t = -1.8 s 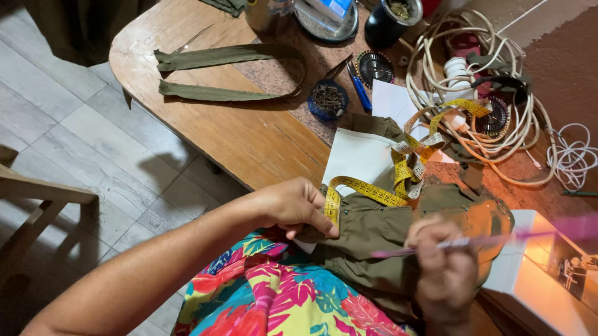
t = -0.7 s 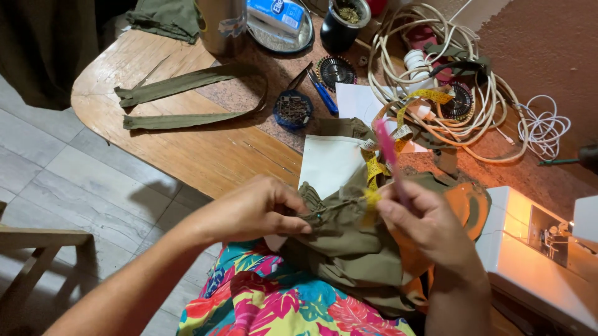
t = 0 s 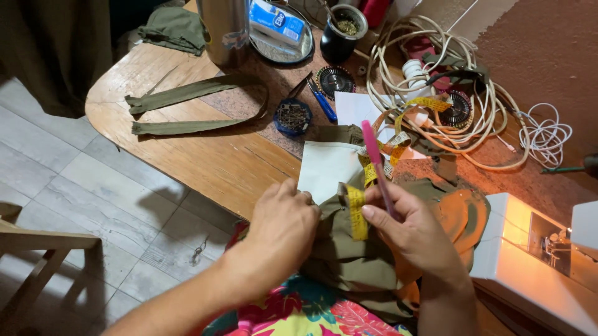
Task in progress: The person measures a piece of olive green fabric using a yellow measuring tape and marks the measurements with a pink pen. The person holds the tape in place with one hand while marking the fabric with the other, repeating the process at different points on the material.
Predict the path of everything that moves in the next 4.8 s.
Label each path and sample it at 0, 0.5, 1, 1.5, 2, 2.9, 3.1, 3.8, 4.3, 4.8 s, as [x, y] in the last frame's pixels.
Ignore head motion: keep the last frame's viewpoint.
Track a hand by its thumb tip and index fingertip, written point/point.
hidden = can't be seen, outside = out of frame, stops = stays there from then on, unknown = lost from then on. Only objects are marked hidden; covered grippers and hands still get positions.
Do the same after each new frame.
pink pen: [378, 170] [357, 182] [340, 181] [325, 187] [323, 187] [324, 195] [315, 198] [431, 261] [394, 284] [391, 284]
yellow measuring tape: [376, 164] [376, 171] [366, 168] [359, 170] [359, 170] [362, 171] [363, 171] [360, 176] stops
olive green fabric garment: [378, 247] [394, 248] [385, 238] [381, 237] [380, 237] [379, 237] [380, 238] [375, 235] stops
left hand: [309, 225]/[307, 223] [322, 235]/[322, 238] [320, 233]/[323, 234] [317, 249]/[309, 240] [319, 243]/[305, 242] [322, 240]/[291, 237] [321, 242]/[290, 237] [321, 239]/[304, 238] stops
right hand: [365, 211]/[362, 202] [348, 218]/[344, 210] [331, 212]/[331, 211] [321, 218]/[322, 213] [317, 217]/[320, 215] [332, 222]/[325, 207] [324, 226]/[323, 212] [377, 269]/[368, 263] [335, 265]/[337, 257] [332, 264]/[334, 258]

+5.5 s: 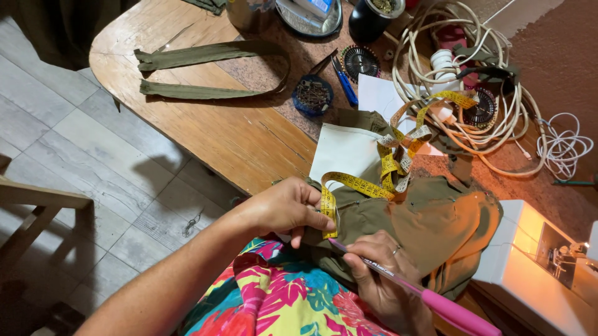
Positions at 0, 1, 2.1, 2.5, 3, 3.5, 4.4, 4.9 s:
pink pen: [411, 287] [407, 289] [509, 261] [472, 204] [549, 189] [475, 206] [298, 166] [294, 161]
yellow measuring tape: [388, 165] [399, 167] [397, 168] [397, 165] [410, 157] [389, 147] [376, 143] [379, 142]
olive green fabric garment: [396, 228] [409, 229] [394, 235] [389, 234] [405, 217] [376, 218] [378, 215] [384, 211]
left hand: [336, 226]/[319, 227] [339, 230]/[322, 232] [337, 230]/[311, 224] [333, 231]/[318, 230] [328, 196]/[323, 197] [291, 217]/[285, 219] [288, 218]/[273, 214] [288, 223]/[277, 218]
right hand: [348, 257]/[351, 249] [354, 256]/[355, 251] [497, 210]/[490, 203] [464, 196]/[472, 193] [545, 169]/[569, 165] [465, 197]/[479, 190] [304, 196]/[310, 199] [299, 195]/[299, 193]

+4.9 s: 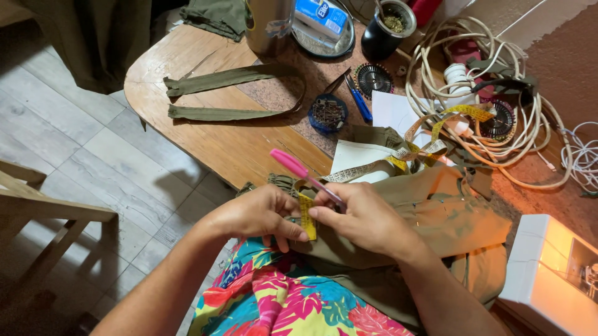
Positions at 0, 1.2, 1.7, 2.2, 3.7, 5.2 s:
pink pen: [311, 179] [378, 187] [356, 189] [338, 188] stops
olive green fabric garment: [402, 229] [404, 246] [397, 245] [395, 242] [400, 239] [402, 239]
left hand: [306, 240]/[296, 235] [340, 237]/[342, 236] [325, 236]/[319, 245] [321, 243]/[308, 248] [324, 238]/[309, 244] [328, 246]/[309, 246]
right hand: [317, 212]/[316, 210] [371, 227]/[369, 232] [350, 233]/[350, 233] [333, 221]/[330, 217] [335, 217]/[333, 219] [337, 218]/[335, 221]

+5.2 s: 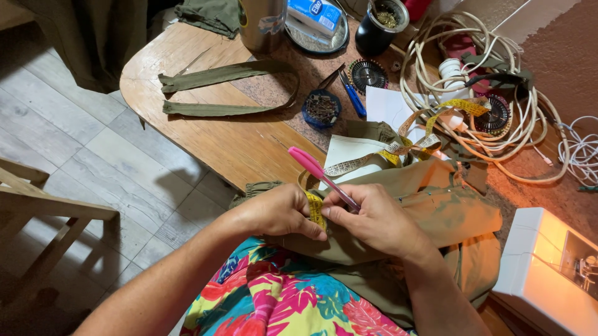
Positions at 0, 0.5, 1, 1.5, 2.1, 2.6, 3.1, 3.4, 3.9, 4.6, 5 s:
pink pen: [325, 179] [325, 178] [329, 180] [326, 176] [327, 180] [326, 180] [334, 189] [357, 176] [447, 264] [409, 285] [409, 293]
left hand: [319, 239]/[300, 239] [320, 237]/[302, 238] [321, 233]/[305, 233] [321, 235]/[304, 236] [321, 239]/[305, 239] [322, 240]/[303, 239] [324, 239]/[307, 236] [326, 236]/[311, 235] [329, 234]/[316, 234] [328, 234]/[308, 234] [330, 233]/[318, 235]
right hand: [327, 210]/[325, 213] [328, 211]/[327, 213] [333, 207]/[328, 210] [328, 206]/[329, 209] [328, 210]/[329, 212] [328, 212]/[328, 212] [342, 223]/[336, 212] [355, 211]/[351, 202] [398, 273]/[385, 263] [352, 274]/[353, 269] [351, 261]/[353, 254]

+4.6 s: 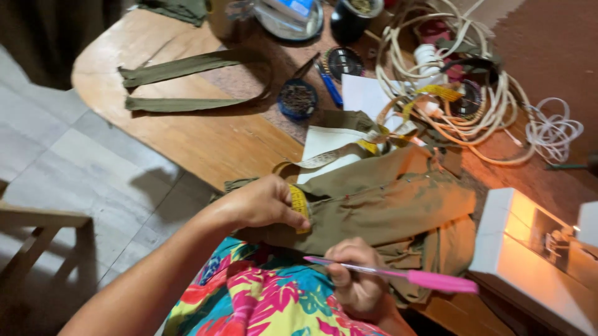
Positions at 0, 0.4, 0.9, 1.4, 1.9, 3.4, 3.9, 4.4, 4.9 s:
pink pen: [392, 273] [392, 282] [381, 282] [374, 285] [373, 285] [305, 152] [297, 146] [328, 141] [328, 140]
olive green fabric garment: [374, 215] [370, 214] [368, 216] [368, 216] [368, 215] [365, 230] [369, 229] stops
left hand: [311, 228]/[290, 229] [312, 226]/[301, 229] [310, 226]/[293, 228] [310, 226]/[291, 228] [310, 226]/[292, 227] [309, 230]/[292, 230] [312, 233]/[296, 229] [325, 230]/[322, 224] [333, 230]/[316, 226]
right hand: [335, 267]/[336, 261] [334, 253]/[336, 246] [318, 252]/[323, 243] [315, 250]/[319, 243] [315, 249]/[319, 243] [319, 182]/[325, 178] [308, 193]/[315, 180] [333, 198]/[337, 181] [331, 190]/[334, 175]

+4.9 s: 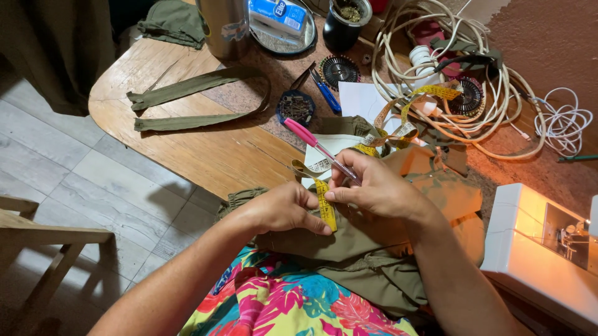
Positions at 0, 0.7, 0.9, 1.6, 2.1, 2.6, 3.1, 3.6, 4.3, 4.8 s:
pink pen: [320, 148] [322, 144] [323, 145] [321, 145] [321, 145] [321, 145] [322, 146] [321, 147] [321, 147] [445, 228]
left hand: [329, 235]/[312, 232] [332, 230]/[316, 230] [333, 228]/[318, 228] [333, 224]/[322, 224] [332, 223]/[322, 223] [333, 223]/[323, 223] [333, 223]/[323, 223] [335, 229]/[323, 227] [335, 221]/[322, 224] [339, 217]/[314, 223]
right hand: [326, 196]/[328, 182] [326, 194]/[329, 178] [327, 193]/[330, 176] [324, 196]/[328, 178] [326, 195]/[329, 179] [324, 196]/[328, 180] [324, 196]/[327, 180] [324, 197]/[328, 181] [324, 197]/[328, 180] [387, 236]/[389, 234]

